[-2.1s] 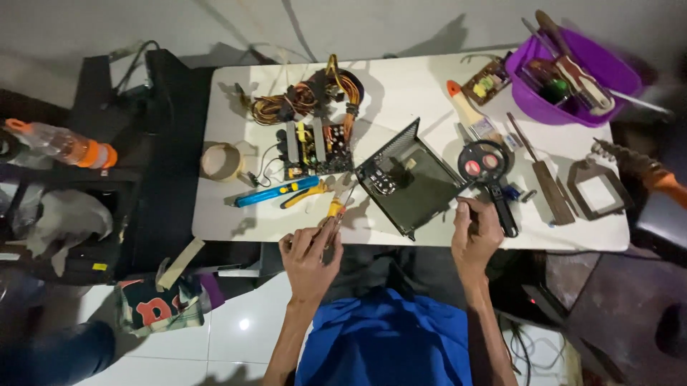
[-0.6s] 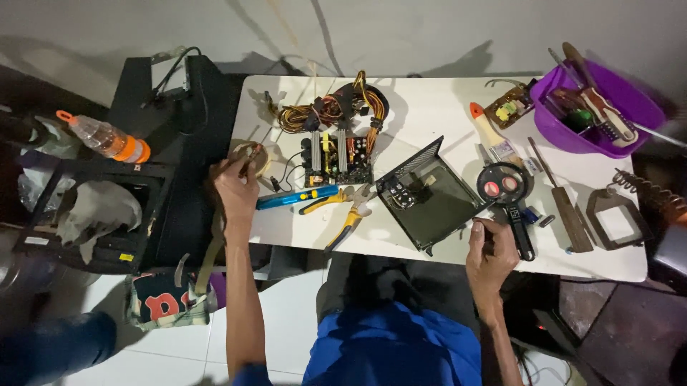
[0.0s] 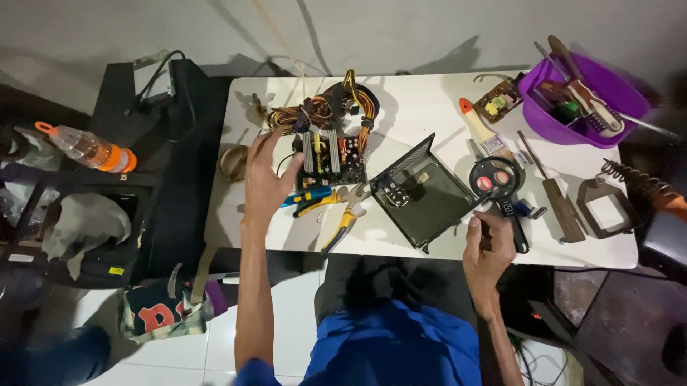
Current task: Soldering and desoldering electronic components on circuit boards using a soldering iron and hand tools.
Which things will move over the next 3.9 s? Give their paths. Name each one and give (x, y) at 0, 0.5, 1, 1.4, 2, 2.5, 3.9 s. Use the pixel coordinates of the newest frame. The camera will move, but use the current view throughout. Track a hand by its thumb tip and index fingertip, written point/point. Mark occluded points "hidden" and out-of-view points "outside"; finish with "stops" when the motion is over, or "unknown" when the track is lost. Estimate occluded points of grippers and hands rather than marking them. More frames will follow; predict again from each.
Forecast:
left hand: (301, 153)/(283, 128) (293, 138)/(292, 126) (335, 181)/(322, 124) (331, 175)/(325, 132) (330, 130)/(321, 107) (296, 198)/(294, 185) (344, 237)/(336, 207)
right hand: (480, 220)/(476, 215) (468, 223)/(496, 197) (470, 224)/(487, 205) (473, 227)/(484, 210) (472, 226)/(483, 211) (487, 222)/(492, 206) (328, 179)/(329, 123)

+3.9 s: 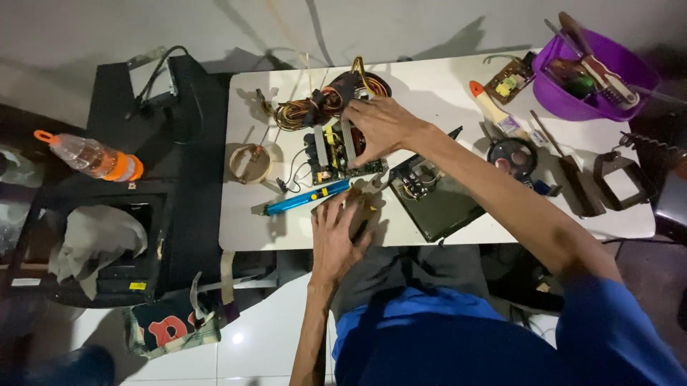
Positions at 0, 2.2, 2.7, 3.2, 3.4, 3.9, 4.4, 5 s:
power supply circuit board with wires: (343, 148) hidden (570, 87) (506, 111) (503, 105) (563, 101) (505, 121) (460, 130)
black metal power supply casing: (435, 202) (435, 169) (423, 156) (417, 164) (417, 165) (422, 157) (411, 171) (414, 170)
left hand: (371, 230)/(362, 200) (401, 161)/(396, 165) (395, 163)/(390, 144) (407, 161)/(393, 165) (399, 150)/(407, 151) (390, 150)/(385, 153) (400, 152)/(397, 163) (413, 168)/(412, 164)

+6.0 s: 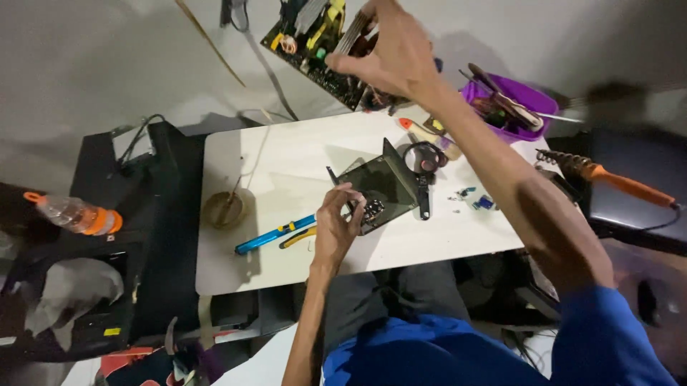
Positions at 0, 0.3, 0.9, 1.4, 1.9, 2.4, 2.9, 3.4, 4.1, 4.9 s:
power supply circuit board with wires: (320, 45) (315, 94) (343, 115) (340, 140) (342, 152) (346, 158) (354, 156) (358, 156) (370, 160) (371, 161)
right hand: (327, 63)/(366, 17) (317, 111)/(349, 74) (341, 134)/(374, 99) (325, 150)/(365, 110) (317, 151)/(368, 121) (327, 175)/(364, 131) (392, 172)/(397, 144) (396, 158)/(395, 135) (400, 170)/(397, 158) (400, 183)/(400, 175)

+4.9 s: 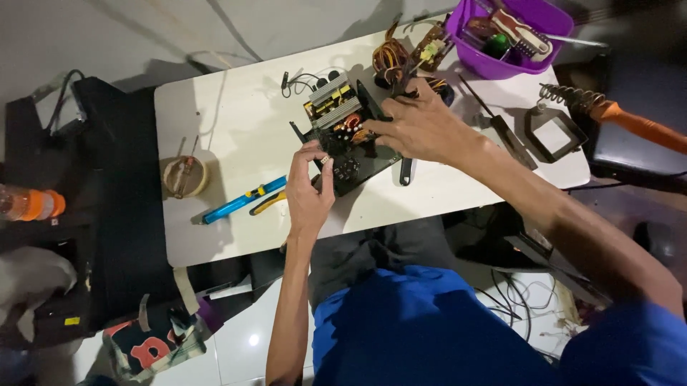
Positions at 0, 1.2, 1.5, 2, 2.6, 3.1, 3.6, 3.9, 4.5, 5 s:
power supply circuit board with wires: (338, 114) (345, 119) (352, 118) (351, 117) (343, 117) (350, 117) (353, 116) (353, 117) (350, 119) (343, 120)
black metal power supply casing: (354, 157) (337, 149) (337, 149) (337, 149) (337, 149) (337, 149) (337, 149) (337, 149) (361, 159) (358, 158)
black magnifying glass: (407, 166) (429, 130) (462, 129) (517, 98) (490, 30) (488, 38) stops
left hand: (330, 161)/(325, 157) (438, 115)/(426, 108) (437, 105)/(422, 103) (441, 120)/(427, 119) (434, 129)/(426, 120) (435, 128)/(428, 121) (432, 120)/(423, 115) (433, 123)/(424, 116) (341, 158)/(335, 149) (358, 178)/(345, 162)
right hand: (374, 138)/(373, 129) (428, 152)/(438, 141) (479, 167)/(476, 157) (526, 142)/(519, 134) (500, 65)/(496, 60) (483, 122)/(517, 100) (435, 142)/(434, 121) (449, 133)/(457, 109) (407, 148)/(402, 137) (367, 148)/(374, 132)

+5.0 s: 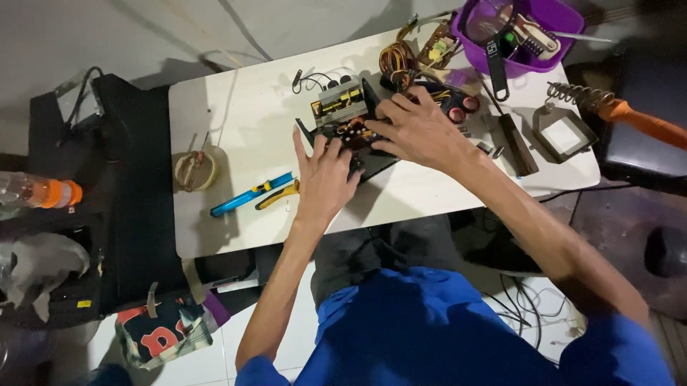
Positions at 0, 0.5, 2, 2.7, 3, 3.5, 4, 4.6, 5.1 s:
left hand: (359, 173)/(346, 158) (356, 172)/(347, 153) (341, 151)/(330, 129) (328, 139)/(319, 142) (324, 141)/(318, 135) (330, 147)/(322, 146) (331, 151)/(325, 137) (325, 150)/(310, 127) (320, 144)/(313, 138)
right hand: (366, 143)/(375, 128) (369, 134)/(375, 130) (380, 141)/(379, 134) (374, 137)/(384, 138) (371, 130)/(377, 130) (370, 134)/(374, 134) (367, 141)/(374, 140) (337, 124)/(334, 92) (341, 118)/(339, 109)

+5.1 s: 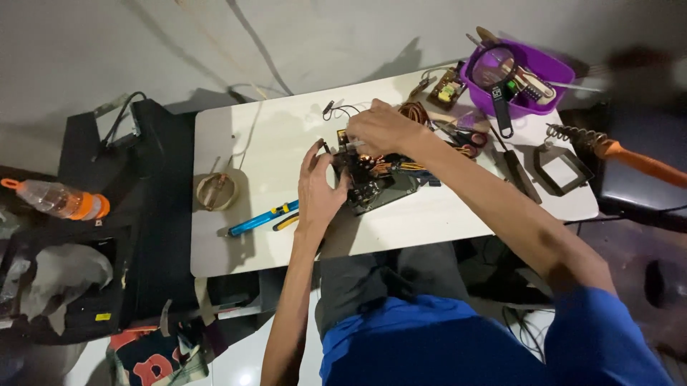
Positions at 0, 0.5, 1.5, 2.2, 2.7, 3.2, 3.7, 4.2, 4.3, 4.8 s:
power supply circuit board with wires: (363, 148) (363, 150) (365, 153) (377, 147) (379, 149) (380, 147) (377, 147) (380, 152) (381, 153) (384, 156)
left hand: (344, 170)/(338, 164) (346, 167)/(340, 168) (349, 167)/(340, 163) (366, 157)/(368, 146) (374, 154)/(371, 149) (369, 160)/(369, 150) (385, 189)/(373, 172) (375, 201)/(368, 179) (377, 201)/(369, 178) (378, 200)/(374, 181)
right hand: (359, 149)/(357, 140) (361, 157)/(349, 138) (367, 156)/(360, 147) (428, 183)/(426, 164) (418, 182)/(424, 174) (411, 179)/(413, 172) (412, 177)/(417, 177) (413, 184)/(416, 187) (417, 187)/(418, 186) (419, 190)/(423, 190)

